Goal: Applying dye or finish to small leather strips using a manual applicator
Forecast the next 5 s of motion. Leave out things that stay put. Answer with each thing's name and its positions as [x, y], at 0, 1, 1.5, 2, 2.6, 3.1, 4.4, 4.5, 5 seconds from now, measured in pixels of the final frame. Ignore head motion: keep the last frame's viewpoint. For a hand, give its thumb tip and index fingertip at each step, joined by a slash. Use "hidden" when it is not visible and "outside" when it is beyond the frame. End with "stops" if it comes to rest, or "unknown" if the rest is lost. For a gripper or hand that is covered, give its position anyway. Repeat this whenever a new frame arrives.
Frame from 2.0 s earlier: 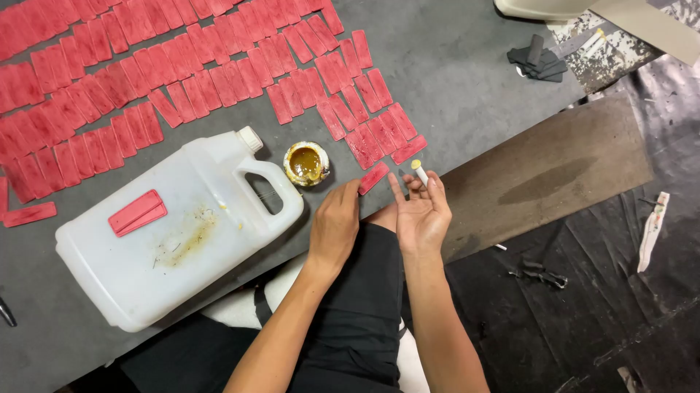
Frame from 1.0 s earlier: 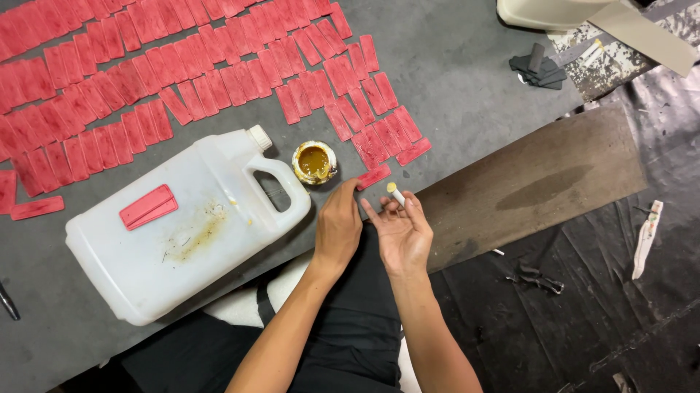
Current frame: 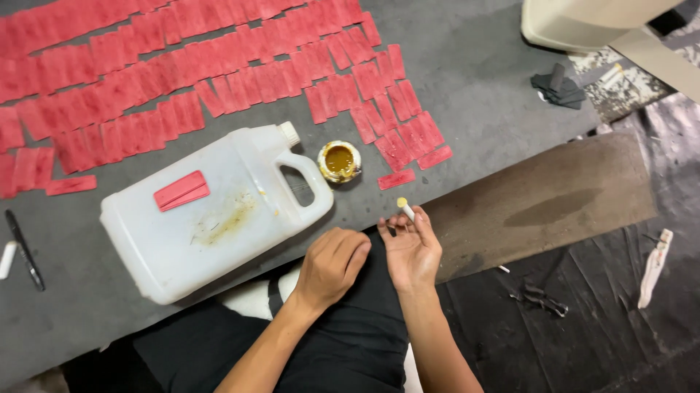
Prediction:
white applicator stick with yellow tip: [408, 210] [343, 231] [365, 198] [339, 156] [349, 160] [360, 169] [202, 221] [195, 219] [183, 227]
red leather strip: [185, 199] [168, 217] [181, 226] [197, 225] [204, 220] [212, 218] [200, 221] stops
red leather strip: [179, 188] [160, 207] [170, 205] [177, 201] stops
left hand: [369, 243]/[368, 242] [156, 236]/[146, 229] [150, 230]/[146, 212] [177, 237]/[181, 226] [185, 238]/[188, 221] [198, 233]/[194, 212] [111, 234]/[121, 226] [109, 235]/[119, 226] [99, 237]/[116, 227]
right hand: [417, 216]/[414, 209] [355, 237]/[352, 232] [374, 206]/[377, 196] [339, 151]/[338, 147] [354, 158]/[352, 156] [368, 167]/[366, 165] [207, 221]/[204, 220] [204, 219]/[197, 218] [187, 224]/[183, 224]

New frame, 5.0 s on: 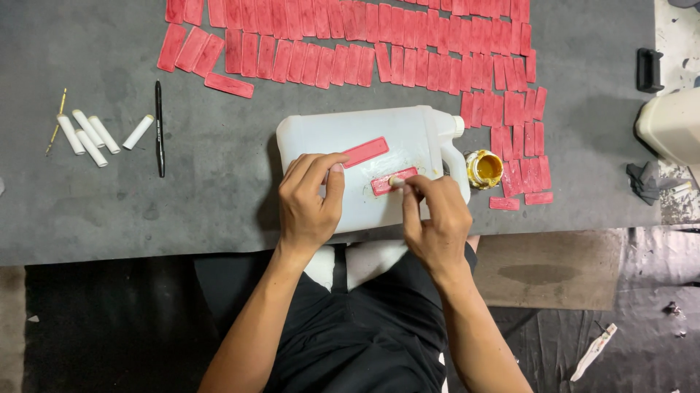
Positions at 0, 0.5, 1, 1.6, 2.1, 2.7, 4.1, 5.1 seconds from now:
white applicator stick with yellow tip: [402, 183] [394, 192] [386, 193] [390, 196] [426, 175] [416, 172] [424, 187] [382, 182]
right hand: [408, 182]/[405, 181] [400, 190]/[397, 190] [396, 196]/[389, 196] [397, 202]/[390, 200] [434, 177]/[431, 176] [427, 177]/[419, 176] [431, 190]/[426, 191] [393, 187]/[386, 187]

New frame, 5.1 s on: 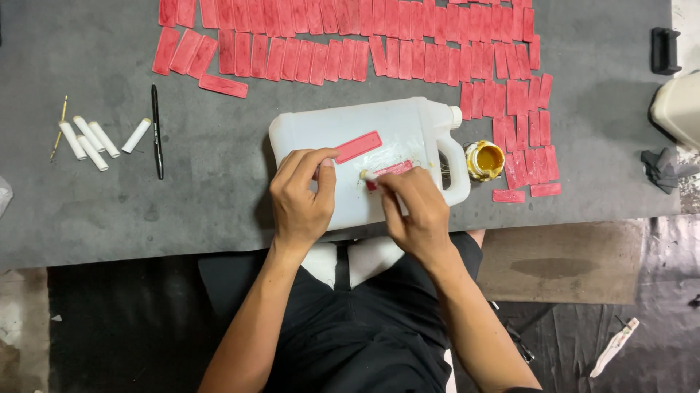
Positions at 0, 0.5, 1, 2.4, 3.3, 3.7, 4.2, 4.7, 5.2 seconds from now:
white applicator stick with yellow tip: [372, 177] [412, 175] [414, 165] [446, 188] [514, 228] [513, 242] [553, 251] [553, 235] [549, 231]
red leather strip: [389, 175] [389, 175] [389, 175] [392, 180] [398, 190] [443, 222] [519, 221] [517, 212] [514, 210]
left hand: [324, 157]/[339, 154] [323, 158]/[337, 154] [325, 160]/[338, 157] [371, 201]/[374, 169] [385, 205]/[385, 180] [431, 231]/[433, 210] [512, 219]/[525, 215] [517, 212]/[530, 209] [510, 211]/[524, 208]
right hand: [384, 182]/[376, 182] [421, 179]/[415, 180] [422, 165]/[417, 165] [462, 196]/[457, 185] [527, 238]/[526, 228] [524, 250]/[522, 240] [562, 262]/[562, 253] [562, 245]/[560, 235] [558, 240]/[556, 230]

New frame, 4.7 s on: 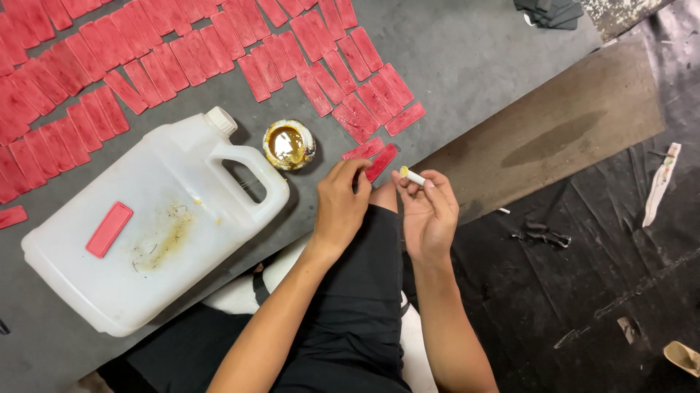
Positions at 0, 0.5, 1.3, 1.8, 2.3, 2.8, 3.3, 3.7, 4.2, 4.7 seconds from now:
white applicator stick with yellow tip: [415, 177] [410, 174] [406, 177] [368, 188] [325, 214] [330, 179] [278, 142] [268, 142] [277, 169] [212, 200]
red leather strip: [109, 229] [109, 229] [109, 229] [109, 229] [109, 227] [162, 231] stops
left hand: [362, 174]/[371, 164] [356, 175]/[367, 165] [357, 181]/[362, 180] [225, 280]/[225, 269] [80, 264]/[61, 253] [122, 273]/[114, 251] [46, 271]/[65, 250] [50, 270]/[67, 252] [17, 289]/[41, 257] [34, 285]/[40, 259]
right hand: [427, 184]/[422, 172] [422, 179]/[417, 168] [420, 183]/[414, 173] [383, 195]/[376, 185] [341, 219]/[333, 208] [345, 186]/[346, 173] [279, 137]/[274, 133] [278, 138]/[273, 138] [296, 164]/[289, 162] [227, 202]/[232, 187]

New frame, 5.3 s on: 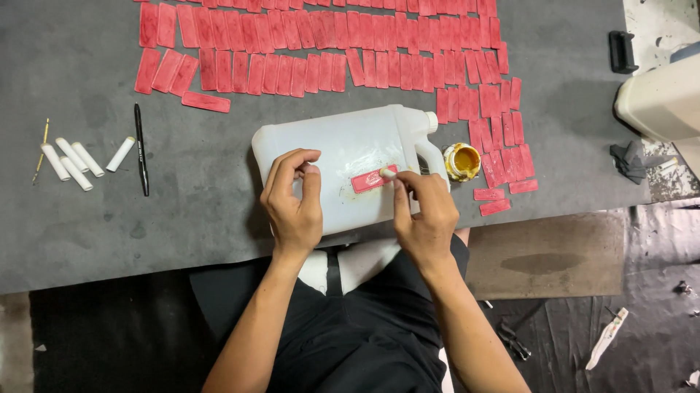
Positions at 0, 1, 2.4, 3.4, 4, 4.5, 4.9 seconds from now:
white applicator stick with yellow tip: [392, 175] [358, 187] [394, 171] [386, 171] [403, 171] [410, 176] [397, 177]
right hand: [401, 178]/[397, 176] [367, 185]/[364, 186] [404, 177]/[399, 175] [396, 174]/[392, 174] [408, 173]/[407, 175] [414, 186]/[408, 186] [401, 182]/[399, 173]

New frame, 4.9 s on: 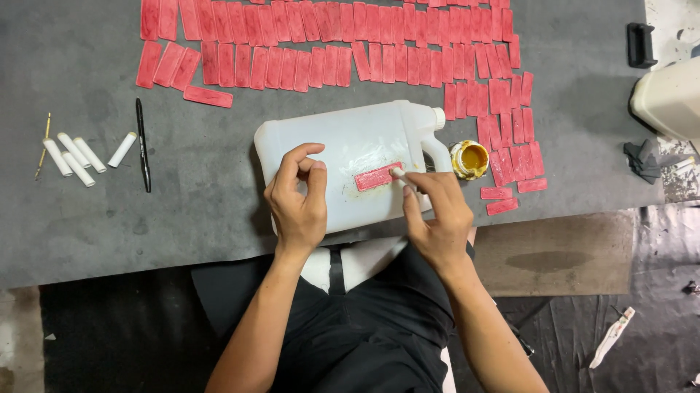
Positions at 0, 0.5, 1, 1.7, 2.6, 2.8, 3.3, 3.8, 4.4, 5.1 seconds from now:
white applicator stick with yellow tip: [402, 177] [401, 172] [380, 176] [407, 175] [385, 186] [377, 210] [439, 186] [443, 182] [467, 202] [523, 245]
red leather strip: [378, 177] [378, 177] [378, 177] [378, 177] [378, 177] [378, 177] [378, 177] [381, 182] [384, 183] [474, 241]
left hand: [316, 164]/[321, 150] [313, 165]/[320, 150] [315, 164]/[320, 151] [314, 165]/[321, 150] [314, 166]/[321, 152] [313, 167]/[321, 152] [351, 193]/[364, 163] [353, 185]/[367, 160] [371, 197]/[373, 166] [469, 243]/[471, 219]
right hand: [407, 182]/[405, 173] [407, 182]/[401, 175] [387, 186]/[382, 181] [415, 184]/[409, 179] [393, 195]/[388, 191] [388, 217]/[382, 214] [450, 193]/[448, 181] [454, 190]/[450, 177] [482, 209]/[476, 197] [531, 254]/[530, 244]

